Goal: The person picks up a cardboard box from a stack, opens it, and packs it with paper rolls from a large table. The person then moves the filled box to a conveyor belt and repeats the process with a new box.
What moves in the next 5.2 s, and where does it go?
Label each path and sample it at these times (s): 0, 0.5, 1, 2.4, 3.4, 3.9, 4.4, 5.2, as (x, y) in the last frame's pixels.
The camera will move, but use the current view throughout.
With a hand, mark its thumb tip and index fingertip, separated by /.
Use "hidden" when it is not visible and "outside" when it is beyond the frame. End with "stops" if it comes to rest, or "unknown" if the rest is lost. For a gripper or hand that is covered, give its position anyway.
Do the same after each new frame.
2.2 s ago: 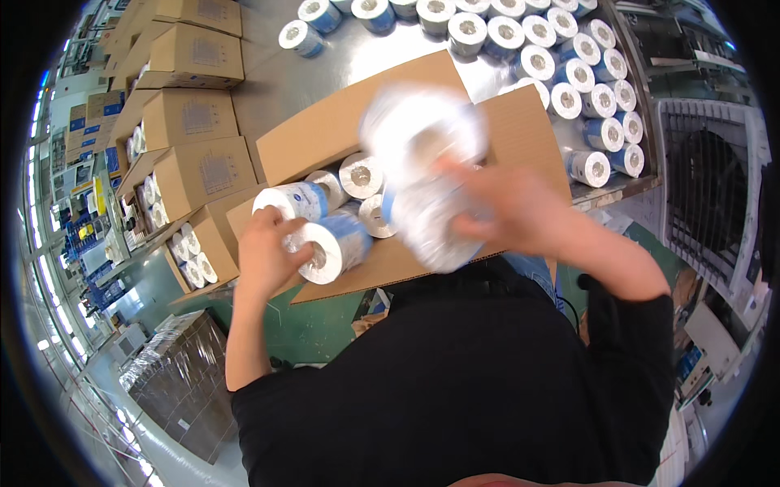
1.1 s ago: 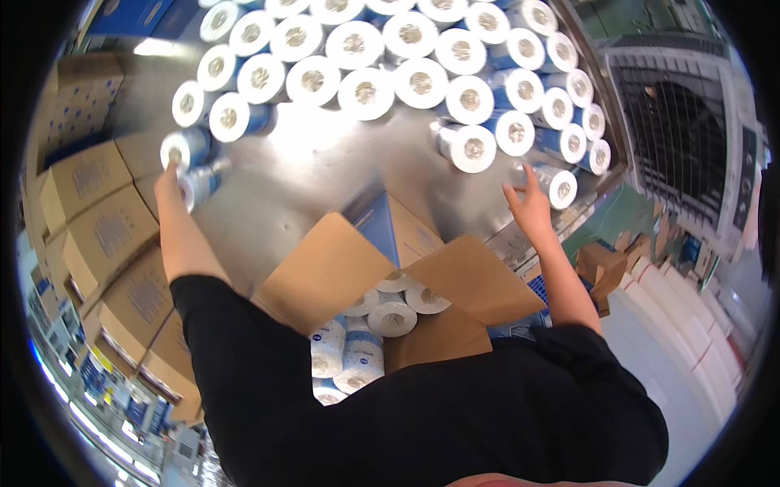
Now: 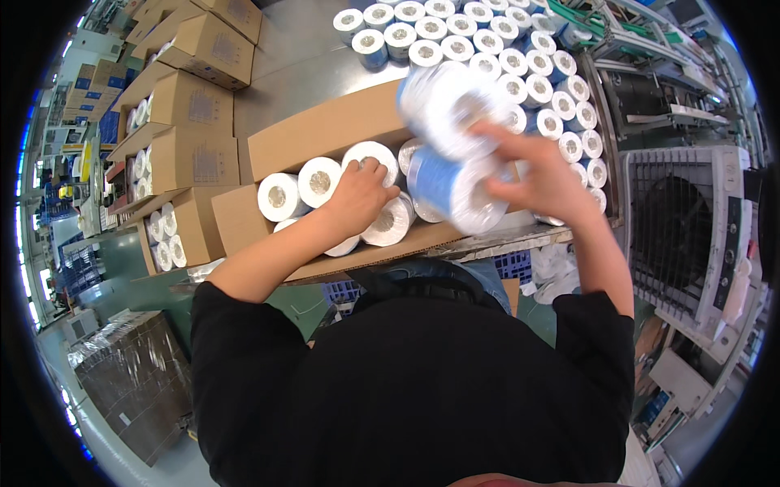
brown cardboard box with blue print: (360, 183) (360, 183) (358, 177) (278, 103) (252, 76) stops
brown cardboard box with blue print: hidden hidden hidden hidden (380, 469) (375, 466) (389, 482) (397, 450)
pair of wrapped paper rolls: (457, 146) (436, 187) (439, 174) hidden hidden hidden hidden hidden
left hand: (375, 206)/(388, 192) (319, 191)/(320, 165) (291, 249)/(277, 234) (267, 157)/(235, 135) (288, 403)/(267, 414) (297, 417)/(288, 420) (331, 450)/(320, 453) outside
right hand: (495, 185)/(480, 129) (449, 202)/(431, 166) (470, 148)/(482, 148) (351, 88)/(347, 83) (461, 232)/(457, 220) (464, 233)/(462, 222) (461, 241)/(454, 224) (542, 157)/(597, 100)

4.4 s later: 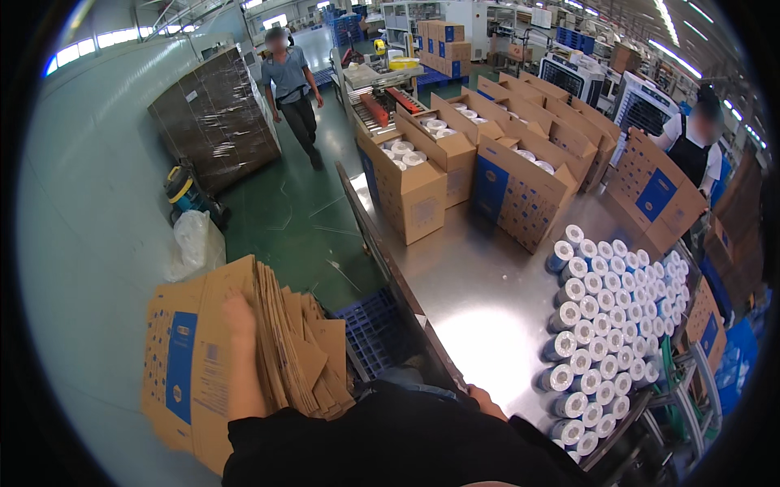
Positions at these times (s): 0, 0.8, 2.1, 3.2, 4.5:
brown cardboard box with blue print: (197, 359) (450, 287) (509, 338) (505, 343) (510, 323)
left hand: (238, 302)/(232, 290) (327, 304)/(356, 297) (463, 290)/(484, 272) (464, 278)/(460, 280) (448, 334)/(446, 313)
right hand: (457, 394)/(466, 386) (591, 329)/(634, 315) (581, 353)/(592, 358) (583, 420)/(592, 422) (545, 344)/(541, 343)

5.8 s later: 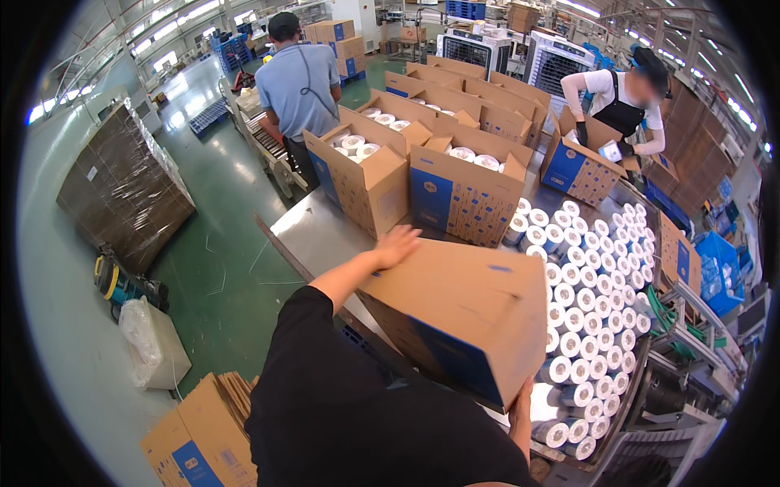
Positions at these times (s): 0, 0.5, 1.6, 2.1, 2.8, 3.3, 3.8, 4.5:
brown cardboard box with blue print: (457, 317) (522, 363) (508, 357) (453, 349) (447, 360) stops
pair of wrapped paper rolls: hidden hidden hidden hidden (524, 307) (512, 300) (478, 280) (431, 313)
pair of wrapped paper rolls: hidden hidden hidden (570, 431) (570, 431) (558, 440) (630, 391) (438, 339)
left hand: (421, 249)/(420, 234) (453, 310)/(460, 318) (447, 289)/(439, 283) (492, 288)/(507, 258) (515, 313)/(525, 303) (506, 309)/(512, 304) (486, 261)/(491, 262) (516, 286)/(520, 283)
right hand: (535, 377)/(524, 373) (559, 384)/(568, 358) (567, 420)/(578, 421) (526, 405)/(530, 400) (548, 401)/(544, 405) (547, 442)/(566, 439) (611, 415)/(636, 401) (424, 351)/(428, 342)

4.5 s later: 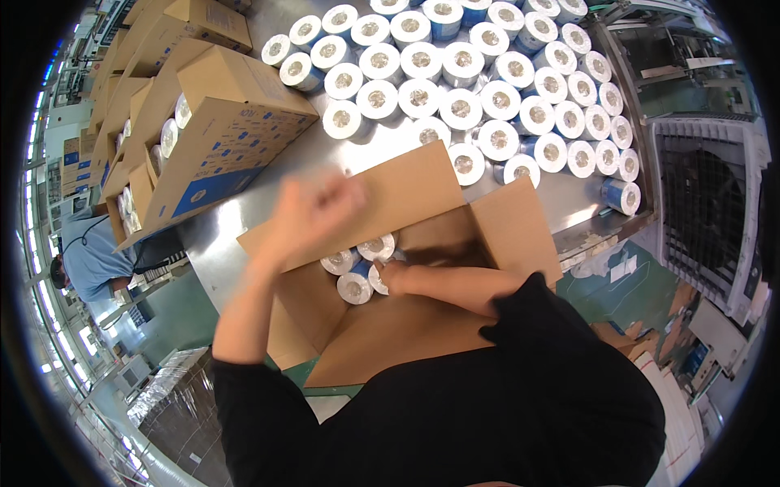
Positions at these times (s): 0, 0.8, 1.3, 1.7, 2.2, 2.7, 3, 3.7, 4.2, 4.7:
brown cardboard box with blue print: (402, 268) (402, 268) (402, 268) (402, 268) (399, 291) (416, 284) (394, 277) stops
pair of wrapped paper rolls: (342, 100) (310, 114) (432, 281) (402, 254) (408, 256) stops
pair of wrapped paper rolls: (509, 156) (528, 162) (609, 135) (445, 282) (445, 235) (446, 244) stops
pair of wrapped paper rolls: hidden hidden hidden hidden hidden (417, 131) (415, 130) (251, 204) (326, 297) (330, 296)
pair of wrapped paper rolls: hidden hidden hidden hidden (476, 156) (476, 156) (474, 155) (578, 108) (369, 293) (387, 277)
left hand: (351, 209)/(351, 193) (296, 129)/(294, 109) (397, 283)/(397, 265) (409, 258)/(410, 248) (403, 206)/(399, 181) (431, 195)/(436, 183) (415, 149)/(423, 129) (239, 204)/(222, 177) (330, 310)/(332, 295) (331, 118)/(351, 99)
right hand: (385, 292)/(379, 273) (518, 175)/(544, 154) (610, 180)/(632, 146) (467, 300)/(446, 270) (447, 256)/(446, 239) (417, 291)/(413, 281) (480, 165)/(495, 141) (588, 141)/(612, 103) (387, 307)/(367, 278) (481, 169)/(481, 156)

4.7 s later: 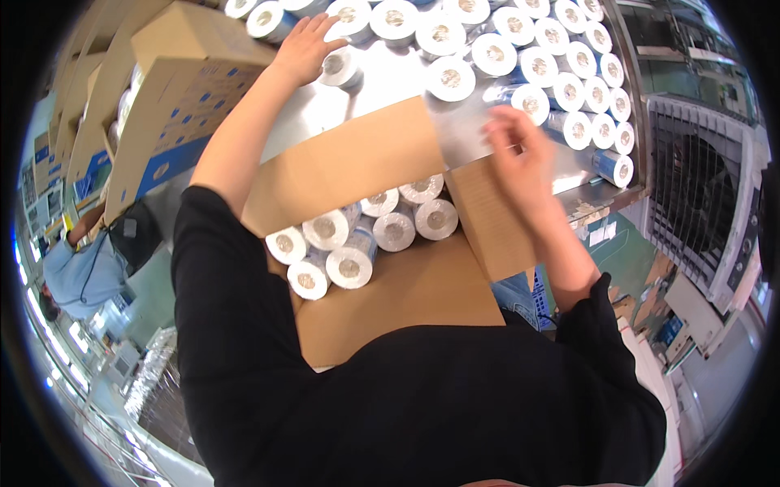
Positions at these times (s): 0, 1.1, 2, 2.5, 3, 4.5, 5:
pair of wrapped paper rolls: (344, 43) (376, 222) (420, 221) (420, 221) (420, 221) (420, 221) hidden
pair of wrapped paper rolls: (446, 56) (521, 148) (473, 208) stops
pair of wrapped paper rolls: hidden hidden (435, 75) (423, 76) (277, 249) (298, 264) (298, 264)
pair of wrapped paper rolls: hidden hidden (501, 76) (495, 77) (590, 180) (346, 239) (346, 239)
pair of wrapped paper rolls: hidden hidden hidden hidden hidden (358, 31) (442, 284)
pair of wrapped paper rolls: hidden hidden hidden hidden hidden (577, 140) (653, 139)
left hand: (317, 61)/(341, 40) (382, 239)/(385, 224) (428, 108)/(432, 88) (425, 91)/(434, 76) (237, 227)/(249, 204) (292, 49)/(291, 36) (404, 265)/(417, 241)
right hand: (490, 129)/(492, 114) (568, 197)/(589, 141) (510, 91)/(518, 74) (497, 89)/(510, 63) (602, 229)/(640, 175) (565, 138)/(592, 144) (653, 179)/(676, 152)

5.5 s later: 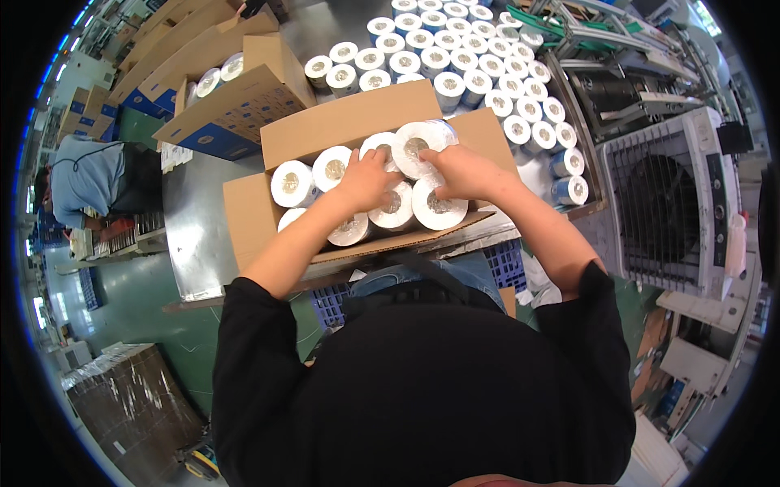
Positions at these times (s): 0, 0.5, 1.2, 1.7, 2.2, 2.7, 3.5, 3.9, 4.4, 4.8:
brown cardboard box with blue print: (366, 183) (366, 183) (367, 179) (365, 182) (225, 217) (199, 228) stops
brown cardboard box with blue print: hidden hidden hidden hidden hidden outside outside outside outside (542, 337)
left hand: (386, 198)/(395, 183) (338, 201)/(341, 179) (325, 185)/(315, 181) (370, 140)/(354, 138) (278, 216)/(243, 190) (269, 309)/(238, 307) (306, 436)/(288, 440) outside outside outside
right hand: (443, 194)/(424, 159) (460, 181)/(460, 150) (444, 148)/(442, 152) (430, 189)/(444, 164) (367, 262)/(366, 247) (443, 227)/(448, 216) (464, 242)/(461, 230) (444, 229)/(439, 217) (438, 189)/(423, 77) (585, 131)/(600, 124)

